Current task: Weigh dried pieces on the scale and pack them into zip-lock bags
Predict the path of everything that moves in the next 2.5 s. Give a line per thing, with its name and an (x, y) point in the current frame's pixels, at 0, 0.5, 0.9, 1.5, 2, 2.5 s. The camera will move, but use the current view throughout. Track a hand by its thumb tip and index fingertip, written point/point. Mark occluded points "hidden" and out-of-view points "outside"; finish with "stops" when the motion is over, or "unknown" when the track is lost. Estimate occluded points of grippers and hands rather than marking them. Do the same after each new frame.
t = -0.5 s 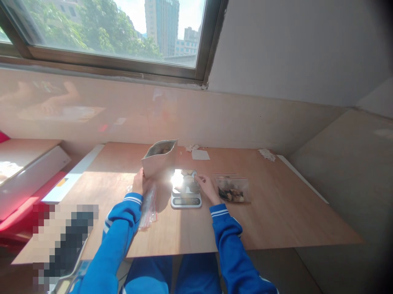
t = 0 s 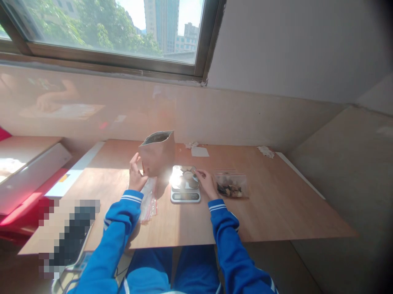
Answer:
clear zip-lock bag: hidden (142, 194) (141, 193) (168, 185) (161, 182) (167, 181)
left hand: (149, 168)/(139, 155) (151, 197)/(144, 199) (151, 198)/(147, 204) (157, 186)/(155, 195) (161, 181)/(161, 188) (166, 184)/(166, 190)
right hand: (197, 171)/(196, 172) (209, 186)/(205, 187) (201, 192)/(197, 195) (184, 191)/(183, 197) (196, 189)/(193, 186) (192, 178)/(192, 184)

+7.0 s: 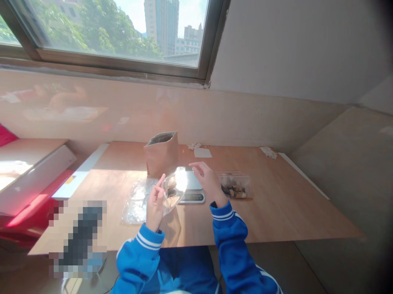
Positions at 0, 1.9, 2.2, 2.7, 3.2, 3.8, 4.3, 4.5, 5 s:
clear zip-lock bag: hidden (170, 190) (177, 195) (184, 201) (185, 201) (186, 202) stops
bunch of tan dried slices: hidden hidden (180, 199) (183, 202) (185, 203) stops
right hand: (193, 170)/(188, 168) (170, 210)/(169, 190) (192, 193)/(184, 190) (198, 192)/(196, 192) (204, 193)/(202, 191) (206, 193)/(202, 194) (201, 193)/(201, 193) stops

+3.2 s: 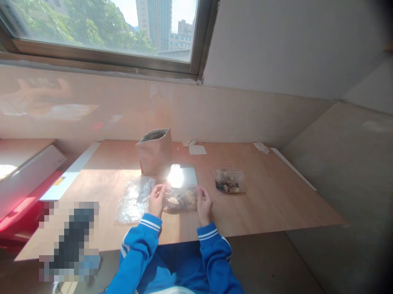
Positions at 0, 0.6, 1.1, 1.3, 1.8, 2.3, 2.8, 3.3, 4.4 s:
bunch of tan dried slices: (181, 200) (181, 201) (181, 202) (181, 202) (181, 203) (181, 204) (180, 204) (182, 206) (181, 208)
left hand: (165, 187)/(166, 187) (165, 188)/(165, 188) (169, 188)/(168, 188) (169, 189)/(167, 189) (172, 190)/(171, 190) (172, 191)/(170, 191) (174, 193)/(173, 192) (174, 194)/(173, 194) (180, 197)/(179, 198)
right hand: (199, 189)/(196, 188) (201, 189)/(197, 190) (196, 190)/(196, 189) (196, 190)/(196, 190) (195, 190)/(193, 190) (194, 191)/(193, 192) (190, 192)/(190, 193) (192, 194)/(192, 196) (185, 199)/(185, 199)

